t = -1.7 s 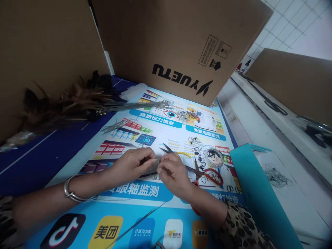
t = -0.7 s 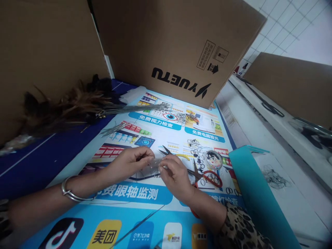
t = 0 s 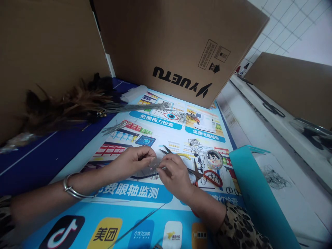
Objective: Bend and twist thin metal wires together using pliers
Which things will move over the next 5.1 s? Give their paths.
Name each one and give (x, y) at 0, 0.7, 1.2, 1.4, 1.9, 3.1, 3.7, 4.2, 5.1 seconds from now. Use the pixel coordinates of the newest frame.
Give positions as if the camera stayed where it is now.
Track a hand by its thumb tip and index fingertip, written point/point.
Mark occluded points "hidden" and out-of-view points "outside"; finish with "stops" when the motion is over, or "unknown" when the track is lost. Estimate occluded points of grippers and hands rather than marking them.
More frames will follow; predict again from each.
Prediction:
thin silver wire piece: (155, 163) (157, 166) (157, 169) (157, 170) (153, 169) (146, 164) (146, 162) (150, 164) (150, 174)
left hand: (153, 157)/(152, 162) (155, 160)/(154, 165) (159, 164)/(159, 164) (159, 165)/(158, 165) (154, 161)/(153, 162) (149, 154)/(147, 157) (149, 155)/(147, 158) (150, 159)/(146, 162) (151, 168)/(148, 170)
right hand: (160, 168)/(159, 169) (160, 170)/(161, 162) (161, 169)/(161, 169) (162, 169)/(161, 168) (160, 171)/(159, 170) (164, 164)/(164, 165) (164, 163)/(162, 164) (162, 164)/(159, 164) (156, 172)/(152, 171)

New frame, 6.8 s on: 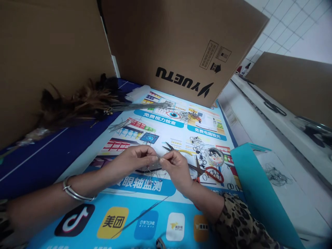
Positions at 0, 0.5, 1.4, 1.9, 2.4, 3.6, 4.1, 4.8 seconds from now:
yellow-handled pliers: (177, 151) (176, 151) (181, 143) (184, 144) (175, 157) (168, 161) (166, 162) (166, 164)
thin silver wire piece: (158, 161) (149, 162) (150, 159) (149, 159) (151, 157) (152, 161) (152, 162) (150, 165)
left hand: (159, 158)/(155, 160) (154, 152)/(150, 157) (154, 149)/(151, 155) (154, 148)/(151, 153) (153, 147)/(151, 152) (156, 152)/(153, 156) (156, 152)/(153, 156) (157, 154)/(153, 158)
right hand: (161, 159)/(164, 161) (175, 153)/(173, 149) (184, 146)/(181, 143) (181, 147)/(179, 145) (172, 160)/(173, 160) (167, 166)/(174, 161) (165, 167)/(172, 162) (164, 168)/(171, 164)

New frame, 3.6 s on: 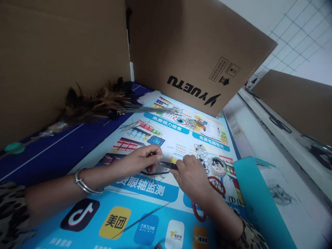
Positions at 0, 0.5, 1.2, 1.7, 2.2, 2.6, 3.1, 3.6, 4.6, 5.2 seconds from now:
yellow-handled pliers: (172, 166) (170, 167) (169, 169) (168, 170) stops
thin silver wire piece: (158, 165) (157, 166) (156, 168) (155, 170) (155, 170) (155, 170) (153, 172) (153, 173) (153, 173) (155, 171)
left hand: (163, 157)/(160, 160) (163, 156)/(160, 160) (165, 159)/(160, 162) (164, 160)/(159, 164) (163, 160)/(160, 164) (162, 161)/(159, 164) (161, 164)/(159, 167) (162, 165)/(158, 169) (161, 165)/(158, 168) (163, 163)/(159, 168)
right hand: (172, 171)/(178, 167) (169, 172)/(175, 168) (168, 173)/(175, 170) (167, 175)/(174, 172) (166, 175)/(172, 173) (166, 175)/(171, 175) stops

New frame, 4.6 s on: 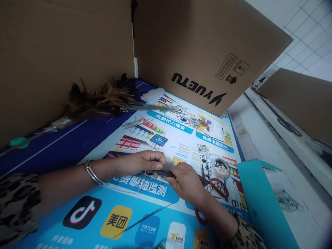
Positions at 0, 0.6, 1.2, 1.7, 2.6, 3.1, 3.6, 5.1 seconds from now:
yellow-handled pliers: (170, 174) (170, 172) (174, 172) (173, 175) (170, 181) (169, 180) (170, 178) (170, 176)
thin silver wire piece: (156, 173) (157, 171) (157, 165) (156, 169) (157, 181) (157, 178) (157, 173) (160, 172)
left hand: (164, 166)/(161, 169) (167, 164)/(162, 168) (163, 161)/(160, 165) (164, 165)/(161, 170) (163, 173)/(160, 177) (165, 170)/(161, 174) (165, 167)/(160, 172) (166, 165)/(161, 171)
right hand: (166, 179)/(173, 179) (167, 177)/(174, 178) (172, 176)/(178, 177) (171, 180)/(177, 180) (165, 188)/(172, 185) (167, 185)/(173, 184) (167, 182)/(174, 183) (168, 181)/(174, 180)

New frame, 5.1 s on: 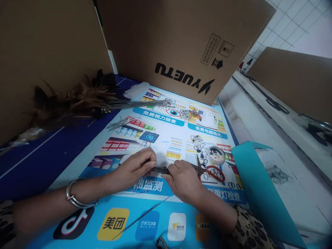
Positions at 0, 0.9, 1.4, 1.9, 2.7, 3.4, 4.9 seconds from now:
left hand: (157, 160)/(153, 167) (157, 161)/(153, 168) (157, 162)/(153, 169) (157, 161)/(155, 165) (157, 161)/(153, 166) (157, 161)/(153, 167) (154, 155)/(154, 160)

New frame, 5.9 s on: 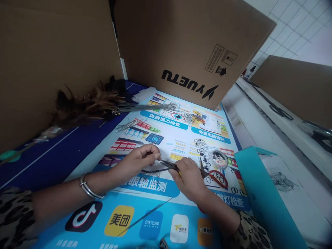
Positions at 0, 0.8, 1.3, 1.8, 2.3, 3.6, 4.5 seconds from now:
thin silver wire piece: (157, 161) (155, 164) (162, 168) (162, 168) (161, 167) (164, 166) (165, 168)
left hand: (160, 155)/(157, 158) (159, 152)/(158, 157) (166, 157)/(162, 163) (164, 156)/(161, 161) (162, 157)/(162, 160) (163, 161)/(162, 167) (162, 160)/(161, 167)
right hand: (171, 171)/(176, 170) (165, 178)/(165, 170) (164, 177)/(163, 174) (167, 176)/(167, 176) (166, 177)/(166, 176) (167, 174)/(166, 167) (166, 174)/(164, 169)

